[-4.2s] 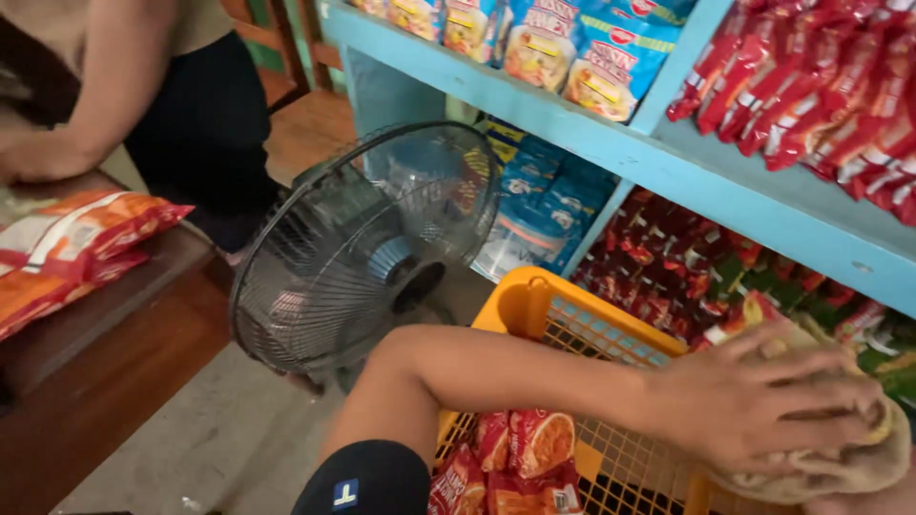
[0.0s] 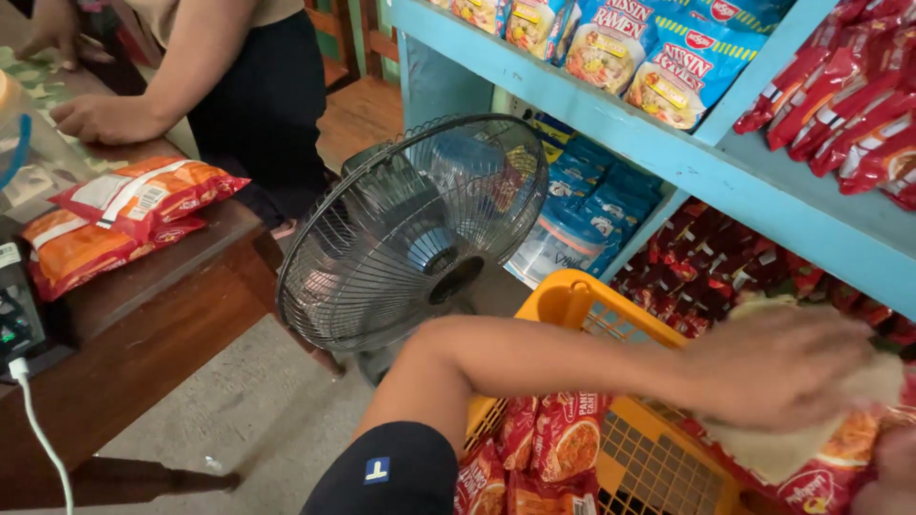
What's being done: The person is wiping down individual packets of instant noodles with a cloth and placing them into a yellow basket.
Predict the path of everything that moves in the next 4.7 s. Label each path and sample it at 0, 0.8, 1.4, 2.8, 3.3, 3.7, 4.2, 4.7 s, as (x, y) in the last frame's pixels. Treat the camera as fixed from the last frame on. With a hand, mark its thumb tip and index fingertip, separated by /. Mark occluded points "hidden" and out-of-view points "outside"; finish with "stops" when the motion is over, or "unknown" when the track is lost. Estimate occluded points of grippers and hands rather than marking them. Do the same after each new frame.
beige cloth with yellow trim: (809, 408) (805, 402) (897, 426) (846, 418) (762, 419) (764, 420) (844, 490) outside
red instant noodle packet: hidden (806, 464) (906, 479) outside outside outside outside outside
left hand: (844, 406)/(868, 360) (873, 385)/(825, 366) outside (846, 447)/(860, 410) (742, 432)/(752, 401) (734, 428)/(758, 408) (800, 482)/(827, 464) outside

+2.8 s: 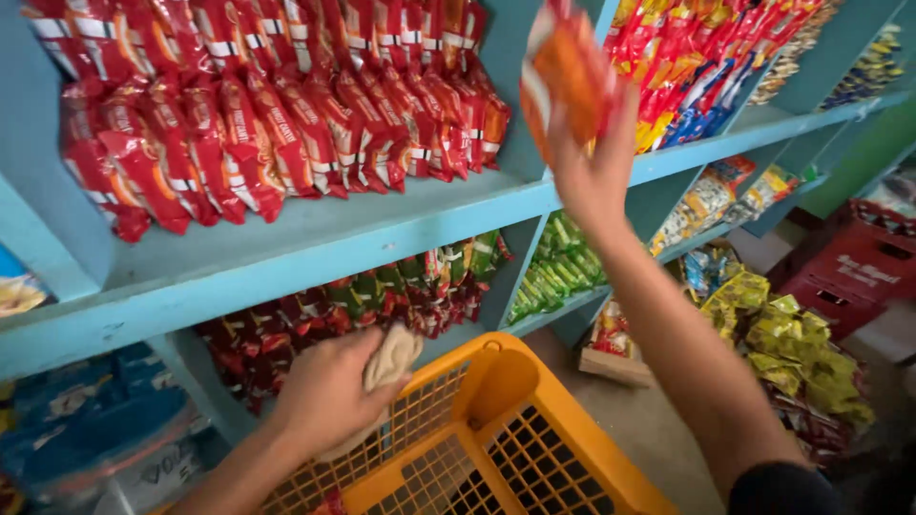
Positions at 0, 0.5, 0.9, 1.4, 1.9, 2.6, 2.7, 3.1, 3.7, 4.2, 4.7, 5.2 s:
beige cloth with yellow trim: (386, 365) (385, 387) (384, 390) (441, 380) (438, 153) (427, 141) (425, 143) (415, 137) (413, 145) (483, 143) (322, 184) (324, 151)
red instant noodle packet: (568, 79) (504, 73) (495, 87) (502, 128) (519, 114) (512, 102) (506, 100) (486, 89) hidden hidden hidden hidden
left hand: (403, 382)/(386, 350) (386, 411)/(371, 384) (378, 419)/(375, 386) (426, 405)/(424, 377) (469, 159)/(489, 132) (480, 129)/(481, 106) (478, 127)/(476, 110) (472, 123)/(469, 118) (474, 129)/(468, 128) (453, 146)/(470, 131) (308, 199)/(315, 128) (289, 166)/(306, 95)
right hand: (547, 116)/(581, 73) (511, 95)/(527, 60) (502, 94)/(515, 78) (497, 101)/(500, 66) (509, 180)/(531, 132) (515, 141)/(514, 106) (507, 130)/(508, 100) (491, 110)/(488, 83) (488, 95)/(487, 85) (480, 135)/(489, 68) (378, 186)/(377, 117) (352, 177)/(359, 98)

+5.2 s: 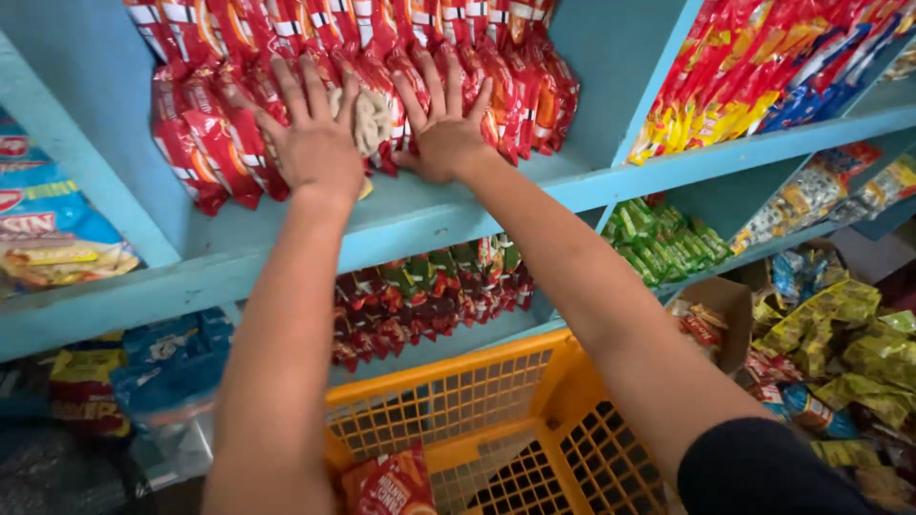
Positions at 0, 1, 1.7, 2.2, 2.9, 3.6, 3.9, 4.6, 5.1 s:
beige cloth with yellow trim: (368, 126) (420, 345) (385, 301) (540, 334) (421, 315) (426, 326) (406, 322) (416, 319) (445, 329)
red instant noodle packet: (389, 486) outside (489, 387) (491, 383) (494, 378) (513, 350) (493, 355) (496, 352) (507, 334)
left hand: (334, 141)/(351, 69) (404, 381)/(399, 347) (383, 320)/(386, 312) (557, 387)/(521, 305) (424, 324)/(424, 309) (437, 341)/(446, 341) (424, 337)/(433, 320) (424, 330)/(429, 324) (448, 334)/(455, 342)
right hand: (395, 153)/(403, 71) outside/(373, 477) (504, 363)/(474, 337) (520, 280)/(481, 299) (481, 335)/(481, 359) (518, 291)/(518, 327) (507, 302)/(497, 321) (509, 298)/(491, 311) (535, 279)/(511, 287)

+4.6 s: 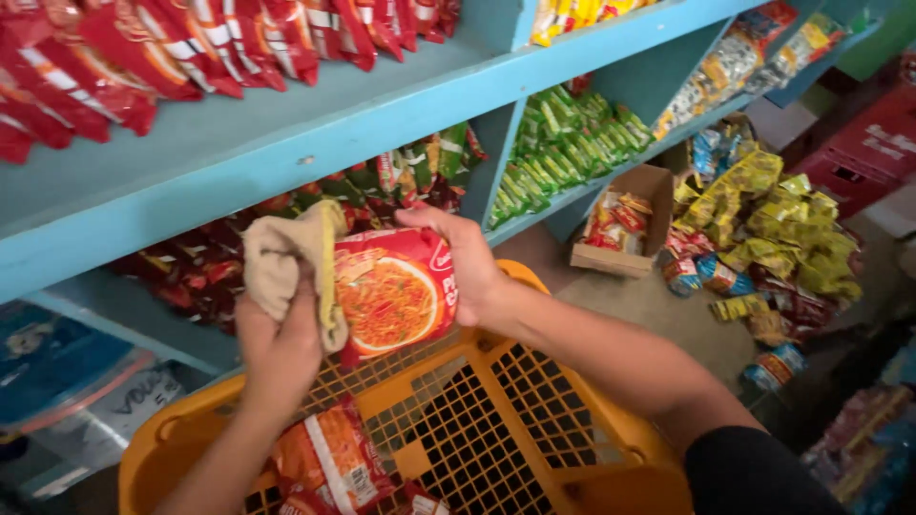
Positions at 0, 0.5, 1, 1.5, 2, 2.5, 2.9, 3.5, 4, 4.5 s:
beige cloth with yellow trim: (296, 265) (323, 275) (324, 264) (300, 253) (337, 260) (329, 286) (278, 271) (376, 282) (351, 300) (346, 292)
red instant noodle packet: (389, 292) (413, 265) (411, 259) (410, 242) (414, 232) (382, 341) (362, 339) (415, 237) (390, 363) (402, 304)
left hand: (308, 276)/(315, 267) (327, 280)/(339, 287) (330, 295)/(327, 249) (297, 280)/(278, 252) (361, 311)/(319, 233) (359, 305)/(340, 292) (268, 247)/(295, 277) (404, 334)/(344, 240) (382, 345)/(348, 265) (369, 351)/(336, 274)
right hand: (408, 224)/(391, 242) (441, 196)/(416, 209) (439, 192)/(420, 205) (454, 177)/(429, 190) (447, 174)/(407, 187) (377, 258)/(370, 294) (364, 240)/(364, 288) (427, 179)/(371, 222) (358, 266)/(356, 282) (406, 214)/(374, 255)

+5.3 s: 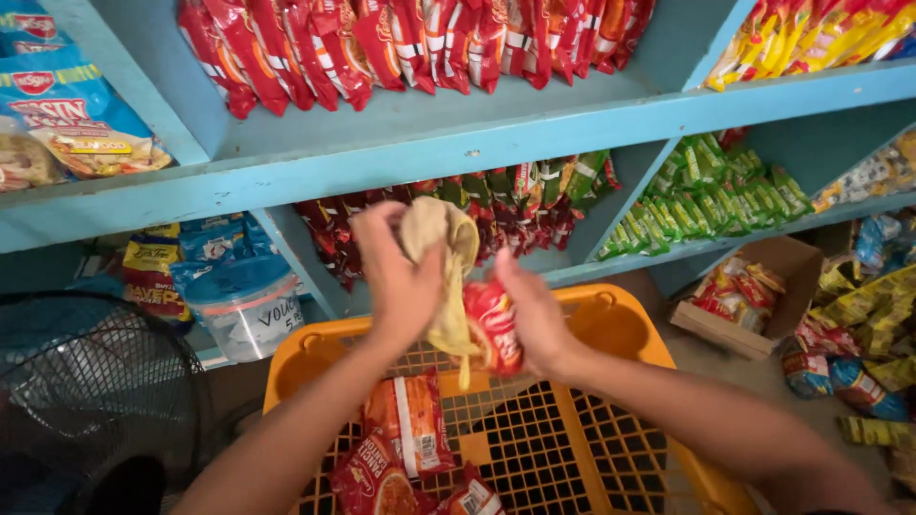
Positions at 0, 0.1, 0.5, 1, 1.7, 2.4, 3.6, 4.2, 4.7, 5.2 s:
beige cloth with yellow trim: (442, 272) (434, 258) (567, 302) (485, 264) (527, 282) (519, 299) (501, 315) (520, 322) (507, 297) (485, 304)
red instant noodle packet: (488, 326) (485, 328) (525, 257) (528, 271) (547, 260) (556, 244) (537, 252) (547, 247) (557, 239) (543, 257)
left hand: (437, 244)/(407, 209) (436, 240)/(406, 204) (580, 358)/(587, 300) (486, 269)/(487, 224) (554, 320)/(550, 260) (518, 330)/(533, 263) (517, 320)/(517, 242) (527, 338)/(533, 258) (497, 327)/(512, 252) (501, 311)/(487, 237)
right hand: (513, 243)/(488, 287) (506, 250)/(496, 293) (595, 202)/(578, 259) (581, 190)/(527, 227) (596, 187)/(543, 232) (628, 179)/(573, 210) (599, 195)/(560, 226) (605, 195)/(575, 235) (622, 187)/(591, 227) (589, 199)/(567, 230)

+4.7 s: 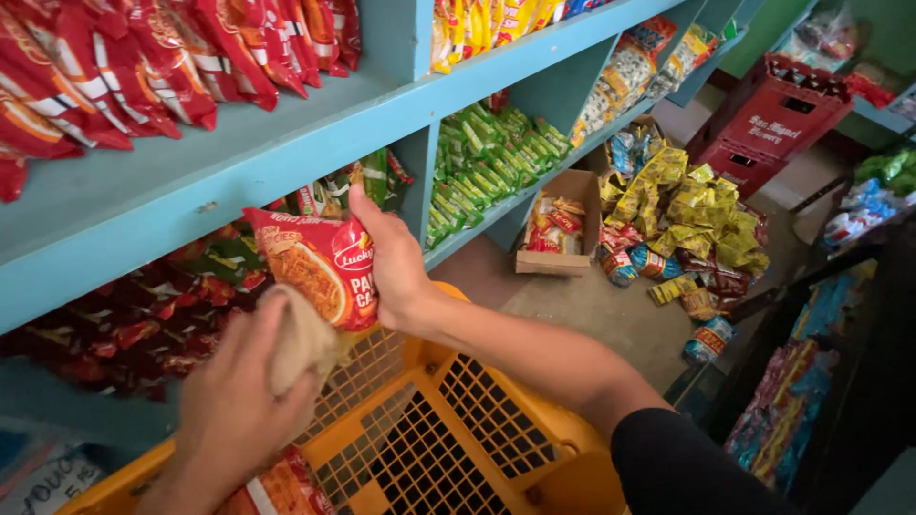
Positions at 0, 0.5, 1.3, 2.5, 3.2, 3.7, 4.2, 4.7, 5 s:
beige cloth with yellow trim: (301, 343) (276, 363) (306, 341) (310, 356) (306, 355) (282, 341) (289, 349) (342, 355) (303, 336)
red instant noodle packet: (318, 267) (311, 291) (318, 274) (311, 280) (309, 290) (316, 295) (317, 284) stops
left hand: (305, 379)/(283, 295) (297, 363)/(249, 290) (331, 380)/(295, 301) (324, 377)/(289, 302) (321, 385)/(295, 309) (295, 373)/(267, 290) (299, 378)/(276, 294) (335, 394)/(332, 315) (305, 371)/(291, 296)
right hand: (361, 192)/(348, 242) (335, 214)/(326, 254) (349, 203)/(332, 246) (339, 203)/(330, 252) (331, 215)/(317, 251) (326, 216)/(319, 263) (337, 202)/(322, 250) (337, 203)/(329, 252) (329, 210)/(329, 262)

